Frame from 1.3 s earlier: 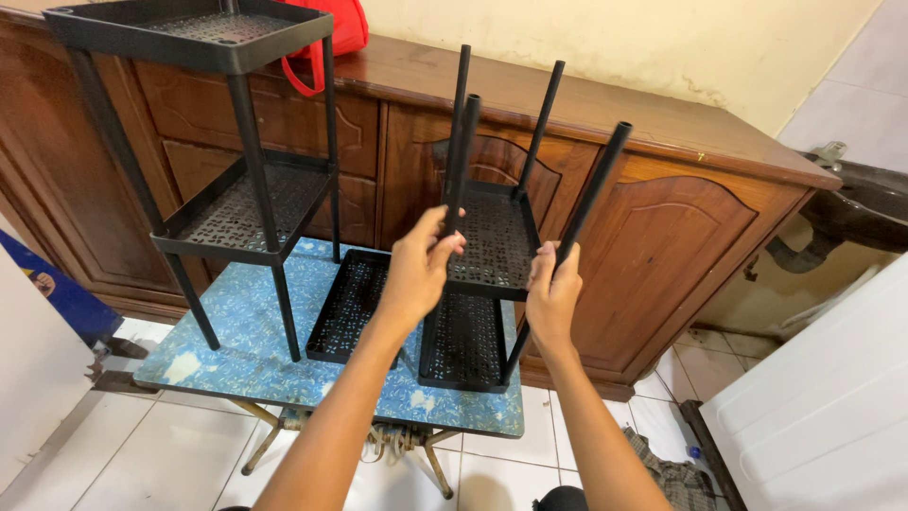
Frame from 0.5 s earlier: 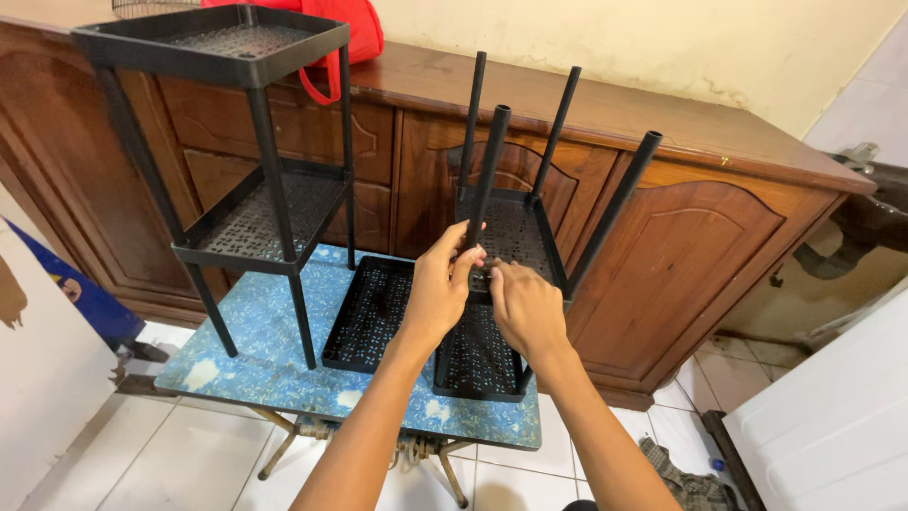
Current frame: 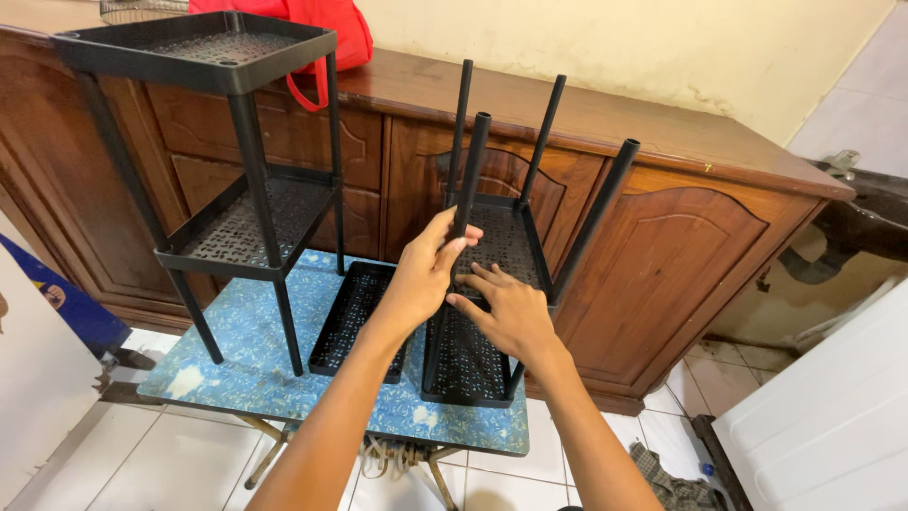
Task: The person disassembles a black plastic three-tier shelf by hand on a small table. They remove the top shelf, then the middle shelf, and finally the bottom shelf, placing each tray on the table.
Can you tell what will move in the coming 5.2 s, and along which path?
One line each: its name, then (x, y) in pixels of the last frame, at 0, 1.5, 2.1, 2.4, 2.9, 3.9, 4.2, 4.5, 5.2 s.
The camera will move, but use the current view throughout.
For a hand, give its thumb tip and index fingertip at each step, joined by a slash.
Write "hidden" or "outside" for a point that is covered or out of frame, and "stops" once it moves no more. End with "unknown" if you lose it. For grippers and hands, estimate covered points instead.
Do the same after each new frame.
left hand: (461, 241)/(469, 211) (457, 263)/(461, 251) (464, 232)/(460, 222) (465, 196)/(472, 220) (461, 196)/(471, 226) (460, 272)/(455, 259) (458, 274)/(457, 257) (446, 277)/(453, 259) (454, 281)/(452, 264)

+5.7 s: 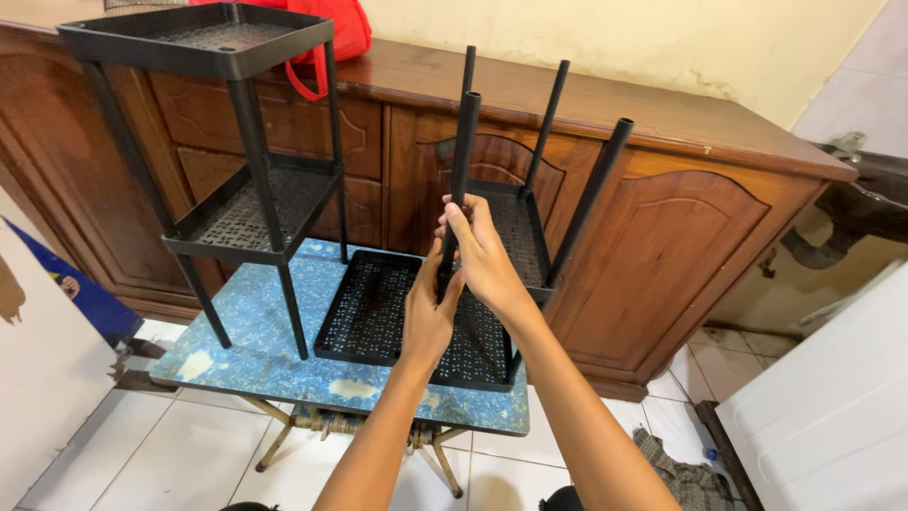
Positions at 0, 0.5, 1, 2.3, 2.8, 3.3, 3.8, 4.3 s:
black plastic shelf pole: (458, 180) (461, 179) (460, 181) (463, 174) (463, 168) (439, 156) (435, 209) (394, 272)
left hand: (462, 273)/(446, 247) (459, 276)/(451, 262) (452, 271)/(454, 261) (458, 264)/(453, 250) (456, 265)/(457, 244) (442, 241)/(445, 231) (423, 278)/(423, 268) (389, 321)/(378, 317)
right hand: (453, 210)/(447, 202) (443, 186)/(456, 229) (464, 234)/(449, 234) (456, 228)/(461, 244) (451, 233)/(459, 241) (449, 244)/(442, 231) (434, 263)/(438, 241) (431, 262)/(434, 245)

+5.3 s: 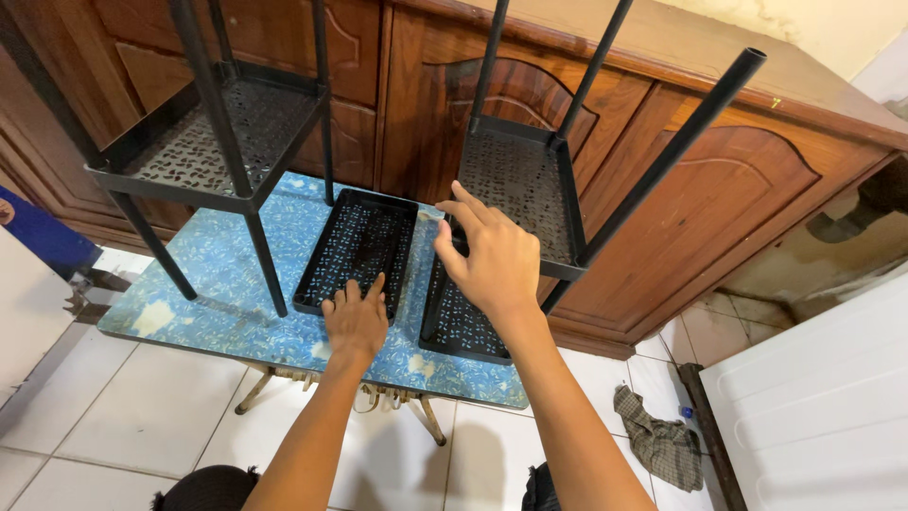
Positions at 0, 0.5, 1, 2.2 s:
left hand: (381, 297)/(378, 275) (389, 301)/(363, 278) (357, 304)/(355, 284) (358, 308)/(355, 286)
right hand: (440, 225)/(443, 211) (454, 230)/(454, 201) (368, 317)/(376, 282) (382, 315)/(369, 268)

